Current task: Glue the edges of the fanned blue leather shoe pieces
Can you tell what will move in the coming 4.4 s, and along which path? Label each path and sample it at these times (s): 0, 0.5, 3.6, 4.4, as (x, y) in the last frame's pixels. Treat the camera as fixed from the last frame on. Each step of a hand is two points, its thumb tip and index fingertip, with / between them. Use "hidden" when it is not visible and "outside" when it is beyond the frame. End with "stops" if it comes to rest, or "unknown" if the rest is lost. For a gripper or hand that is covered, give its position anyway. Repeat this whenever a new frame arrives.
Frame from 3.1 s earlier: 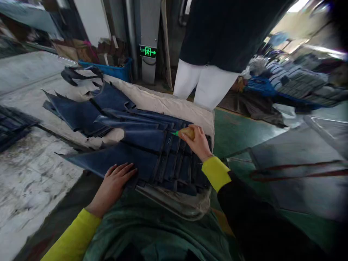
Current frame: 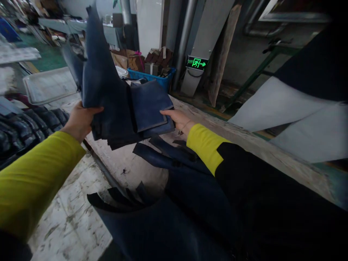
stack of blue leather shoe pieces: (126, 109) (104, 113) (146, 164) (169, 207)
left hand: (107, 109)/(99, 98) (51, 133)/(47, 121) unknown
right hand: (159, 112)/(157, 111) (161, 102)/(156, 100) (213, 123)/(210, 114) (204, 162)/(195, 151)

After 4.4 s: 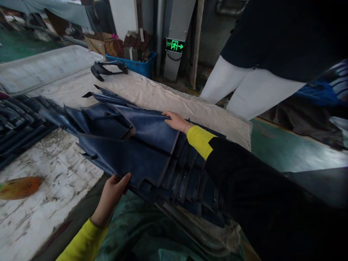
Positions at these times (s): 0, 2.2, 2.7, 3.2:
stack of blue leather shoe pieces: (136, 141) hidden (123, 74) (122, 129)
right hand: (166, 121)/(160, 115) (136, 119)/(134, 122) (188, 70)/(170, 79) (156, 104)/(153, 101)

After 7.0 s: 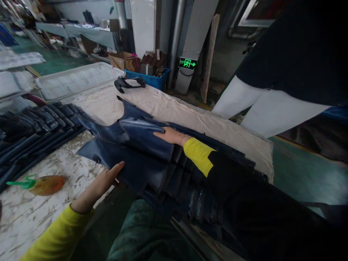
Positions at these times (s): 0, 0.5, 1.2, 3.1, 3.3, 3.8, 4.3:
stack of blue leather shoe pieces: (136, 146) (138, 142) (129, 138) (100, 31) (122, 31) (125, 99) (132, 142)
left hand: (125, 162)/(126, 177) (122, 158)/(121, 172) (135, 162)/(134, 162) outside outside (62, 54)/(60, 46) (117, 150)/(120, 150)
right hand: (154, 133)/(155, 134) (163, 132)/(166, 131) (145, 153)/(140, 153) (164, 104)/(156, 119) (175, 101)/(162, 119) (168, 99)/(166, 95) (151, 132)/(150, 133)

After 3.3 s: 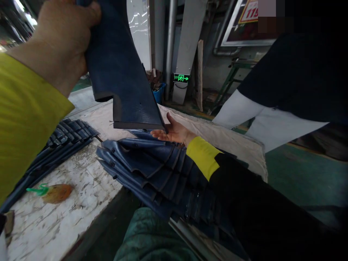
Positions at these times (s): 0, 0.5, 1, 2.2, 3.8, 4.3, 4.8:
amber glue bottle with green nozzle: (57, 193) (57, 193) (57, 193) (57, 193) (57, 193) (63, 191) (68, 190)
stack of blue leather shoe pieces: (122, 73) (125, 115) (132, 151) (136, 150) (141, 149) stops
left hand: (103, 11)/outside (85, 92)/(83, 86) (120, 158)/(122, 158) (117, 160)/(121, 149) (93, 172)/(92, 163) unknown
right hand: (166, 114)/(156, 129) (160, 113)/(158, 110) (148, 141)/(148, 142) (160, 135)/(160, 130) (159, 139)/(160, 130) (199, 162)/(198, 150) (212, 213)/(207, 196)

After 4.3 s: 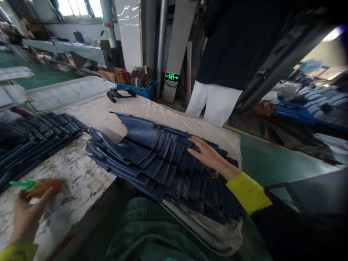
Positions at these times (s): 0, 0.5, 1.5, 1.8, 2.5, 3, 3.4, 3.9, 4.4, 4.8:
amber glue bottle with green nozzle: (57, 180) (60, 183) (178, 188) (190, 157) (170, 128) (167, 127) (167, 129) (166, 130) (165, 138) (164, 143)
right hand: (189, 149)/(188, 140) (199, 188)/(195, 175) (186, 176)/(177, 170) (195, 149)/(195, 143) (167, 129)/(173, 120) (164, 130)/(171, 120) (165, 132)/(170, 121) (164, 133)/(168, 123) (163, 141)/(168, 131) (162, 145)/(168, 137)

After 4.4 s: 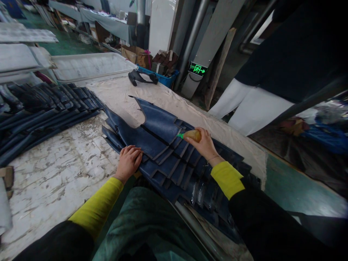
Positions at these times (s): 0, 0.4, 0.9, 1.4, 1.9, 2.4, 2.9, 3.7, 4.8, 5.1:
amber glue bottle with green nozzle: (192, 136) (189, 141) (187, 145) (184, 148) (178, 154) (174, 158) (174, 159) (179, 151) (183, 143) (185, 139)
right hand: (187, 139)/(194, 129) (185, 143)/(192, 135) (185, 144)/(190, 139) (182, 149)/(186, 141) (178, 154)/(181, 145) (173, 159)/(176, 148) (172, 162)/(176, 149) (175, 155)/(179, 143) (180, 147)/(182, 136) (183, 143)/(184, 133)

